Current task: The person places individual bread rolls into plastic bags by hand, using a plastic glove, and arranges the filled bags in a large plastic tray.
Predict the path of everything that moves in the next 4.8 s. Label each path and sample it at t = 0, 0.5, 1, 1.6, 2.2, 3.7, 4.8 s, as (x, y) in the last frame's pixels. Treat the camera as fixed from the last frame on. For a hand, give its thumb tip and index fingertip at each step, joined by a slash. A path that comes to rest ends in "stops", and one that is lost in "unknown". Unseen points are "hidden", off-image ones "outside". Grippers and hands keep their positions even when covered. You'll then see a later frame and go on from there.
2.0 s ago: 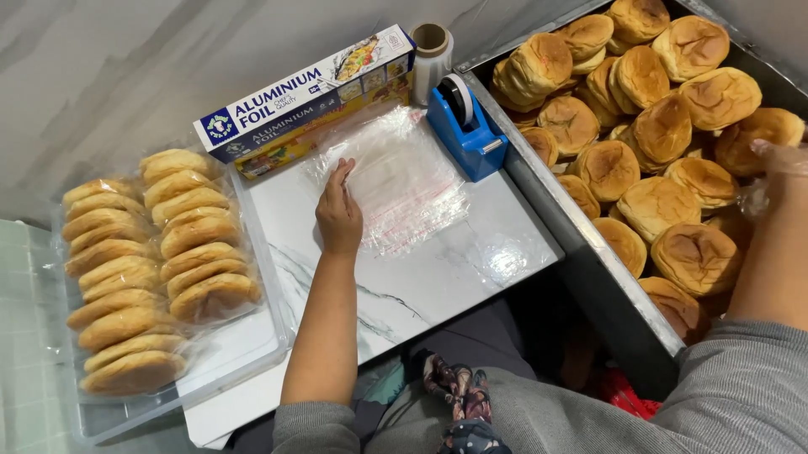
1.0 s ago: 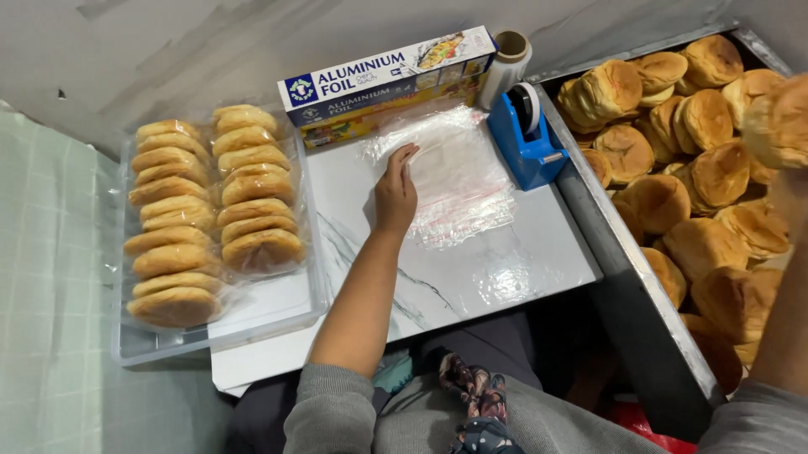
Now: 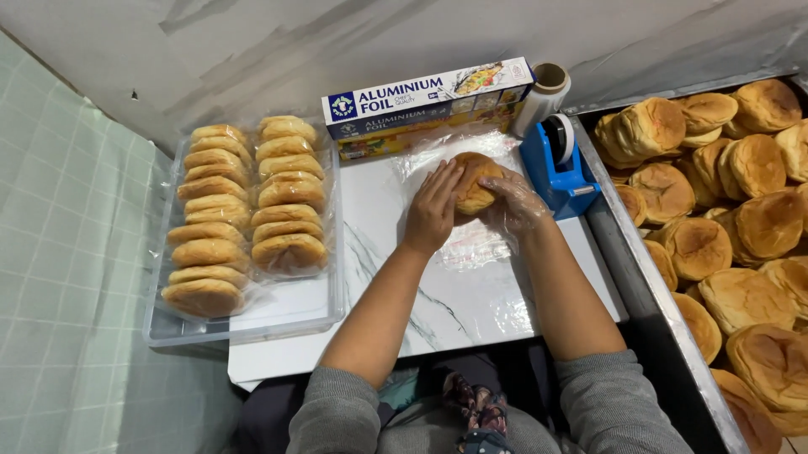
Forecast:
golden round bread roll: (475, 183) (471, 161) (461, 160) (463, 158) (469, 154) (439, 167) (439, 161)
clear plastic bag: (465, 174) (463, 155) (451, 153) (450, 153) (458, 148) (442, 157) (446, 156)
left hand: (455, 192)/(464, 168) (471, 203)/(484, 176) (474, 212)/(493, 188) (473, 207)/(488, 186) (443, 195)/(382, 175) (466, 201)/(437, 172) (445, 183)/(431, 167)
right hand: (472, 177)/(472, 169) (475, 171)/(480, 152) (471, 181)/(468, 147) (474, 172)/(467, 153) (475, 161)/(473, 137) (456, 183)/(463, 172) (473, 178)/(473, 147)

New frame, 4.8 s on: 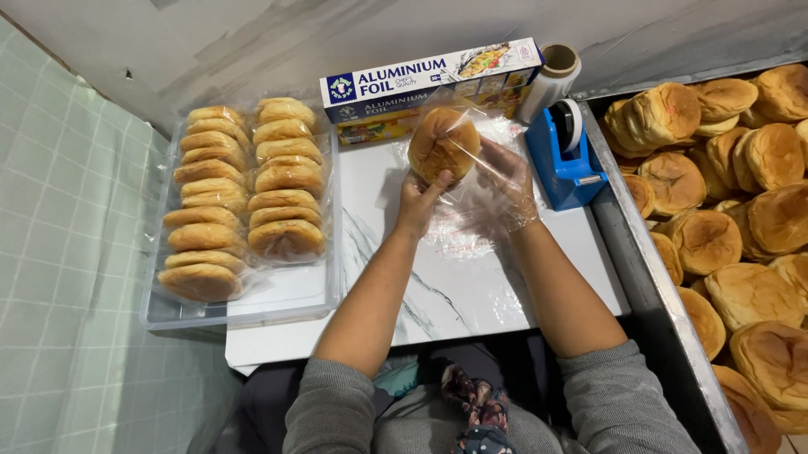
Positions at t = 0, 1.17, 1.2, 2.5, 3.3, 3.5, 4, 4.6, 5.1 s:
golden round bread roll: (444, 146) (448, 145) (447, 145) (471, 150) (454, 157) (467, 159) (458, 184) (459, 185) (466, 184)
clear plastic bag: (452, 141) (458, 140) (458, 140) (474, 144) (467, 137) (477, 139) (460, 176) (465, 179) (467, 178)
left hand: (450, 170)/(436, 153) (453, 176)/(438, 161) (453, 176)/(437, 161) (433, 157)/(439, 152) (452, 174)/(432, 155) (426, 163)/(433, 140) (449, 170)/(443, 156) (434, 156)/(444, 155) (436, 161)/(424, 161)
right hand: (479, 165)/(480, 132) (524, 136)/(532, 134) (525, 136)/(533, 134) (510, 149)/(516, 148) (475, 165)/(473, 147) (488, 152)/(487, 141) (473, 175)/(474, 152) (496, 149)/(498, 145) (510, 143)/(510, 148)

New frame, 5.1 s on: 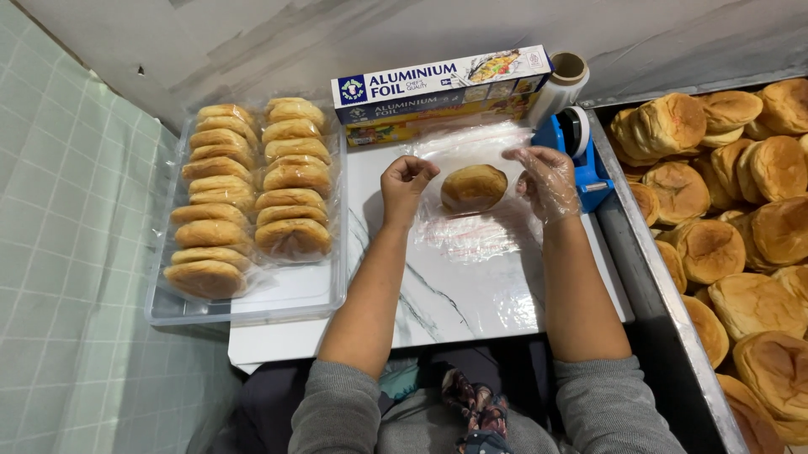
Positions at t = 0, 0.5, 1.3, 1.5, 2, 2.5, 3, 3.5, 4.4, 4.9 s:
golden round bread roll: (473, 188) (472, 186) (467, 176) (466, 178) (469, 183) (472, 185) (471, 185) (463, 180) (462, 179) (472, 163)
clear plastic bag: (475, 182) (472, 179) (469, 171) (468, 172) (469, 183) (473, 185) (472, 185) (459, 180) (458, 179) (467, 163)
left hand: (444, 165)/(433, 164) (426, 155)/(426, 164) (438, 161)/(427, 171) (431, 167)/(421, 173) (437, 187)/(437, 177) (458, 187)/(461, 179) (446, 188)/(459, 187) (435, 182)/(413, 161) (443, 187)/(421, 164) (439, 162)/(419, 148)
right hand: (519, 148)/(519, 153) (520, 149)/(528, 159) (508, 149)/(519, 164) (502, 156)/(513, 173) (504, 175)/(516, 192) (504, 177)/(517, 179) (511, 157)/(510, 164) (464, 216)/(461, 189) (462, 211)/(463, 182) (475, 176)/(483, 160)

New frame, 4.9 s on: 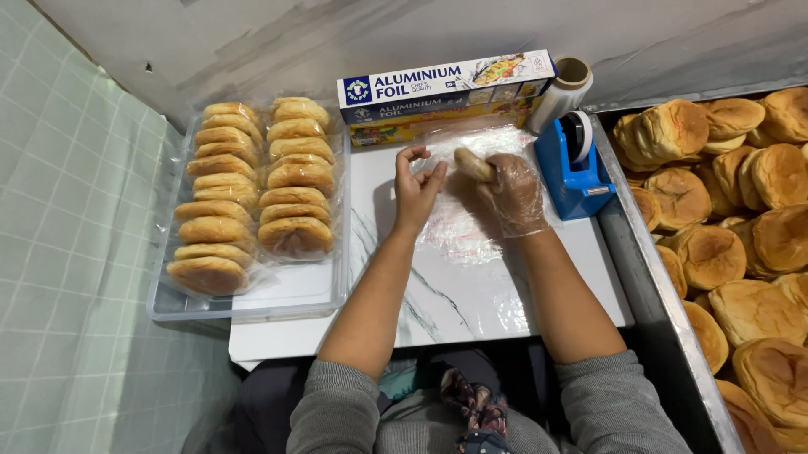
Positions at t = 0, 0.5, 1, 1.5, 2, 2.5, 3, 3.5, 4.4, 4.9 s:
golden round bread roll: (475, 165) (473, 180) (449, 174) (438, 167) (458, 189) (467, 203) (467, 213) (466, 219) (479, 198) (375, 234)
clear plastic bag: (470, 165) (473, 180) (449, 168) (441, 163) (458, 189) (467, 206) (467, 217) (466, 223) (479, 201) (380, 234)
left hand: (442, 163)/(423, 149) (469, 201)/(461, 165) (450, 176)/(445, 164) (440, 170)/(433, 157) (463, 187)/(458, 170) (470, 200)/(468, 182) (475, 209)/(476, 195) (475, 218)/(480, 201) (478, 207)/(476, 181) (370, 267)/(391, 221)
right hand: (478, 178)/(486, 162) (476, 179)/(480, 166) (476, 195)/(474, 173) (465, 194)/(468, 166) (506, 163)/(502, 141) (509, 152)/(507, 163) (506, 152)/(505, 160) (503, 153)/(500, 166) (488, 172)/(499, 174) (470, 180)/(487, 167)

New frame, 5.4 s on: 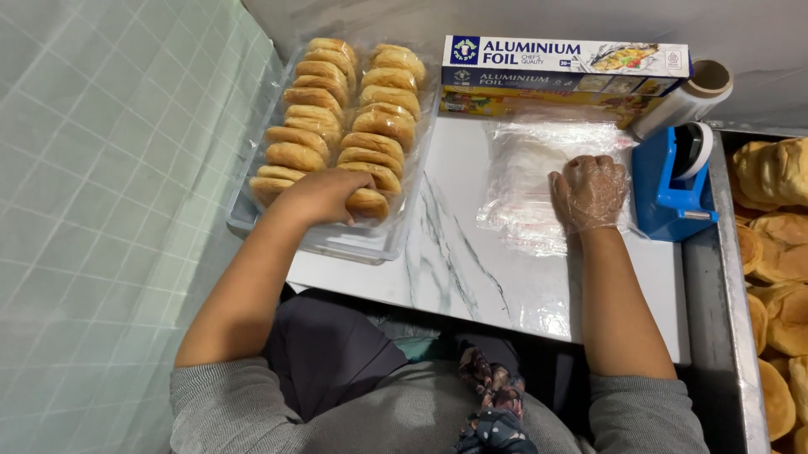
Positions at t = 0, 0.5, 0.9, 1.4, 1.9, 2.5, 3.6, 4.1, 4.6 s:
clear plastic bag: (539, 180) (539, 180) (539, 180) (539, 180) (539, 180) (551, 181) (569, 169) stops
left hand: (347, 229)/(370, 191) (354, 223)/(366, 172) (350, 238)/(296, 153) (347, 239)/(297, 152) (555, 189)/(568, 182) (554, 211)/(566, 192) (557, 199)/(563, 189) (544, 191)/(556, 187) (535, 197)/(580, 175)
right hand: (556, 173)/(578, 162) (559, 173)/(579, 163) (559, 174)/(580, 164) (561, 175)/(581, 165) (566, 174)/(573, 169) (571, 180)/(569, 173) (602, 199)/(602, 195) (605, 197)/(608, 195) (617, 190)/(618, 186)

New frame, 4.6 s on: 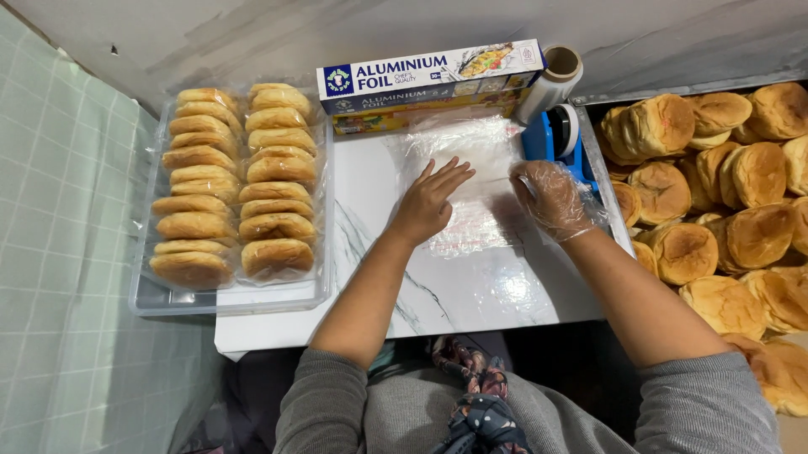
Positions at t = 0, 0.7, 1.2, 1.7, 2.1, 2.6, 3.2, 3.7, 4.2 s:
golden round bread roll: (759, 233) (759, 233) (759, 233) (759, 233) (759, 233) (756, 238) (751, 242) (760, 171) (638, 162)
left hand: (443, 201)/(475, 173) (475, 204)/(485, 204) (464, 202)/(478, 202) (449, 199)/(473, 182) (449, 200)/(470, 175) (448, 203)/(467, 177) stops
right hand: (512, 177)/(511, 174) (527, 167)/(524, 163) (524, 171)/(521, 169) (568, 147)/(574, 130) (782, 189)/outside (728, 241)/(774, 215) (724, 234)/(779, 239) (740, 180)/(775, 162) (655, 186)/(643, 193)

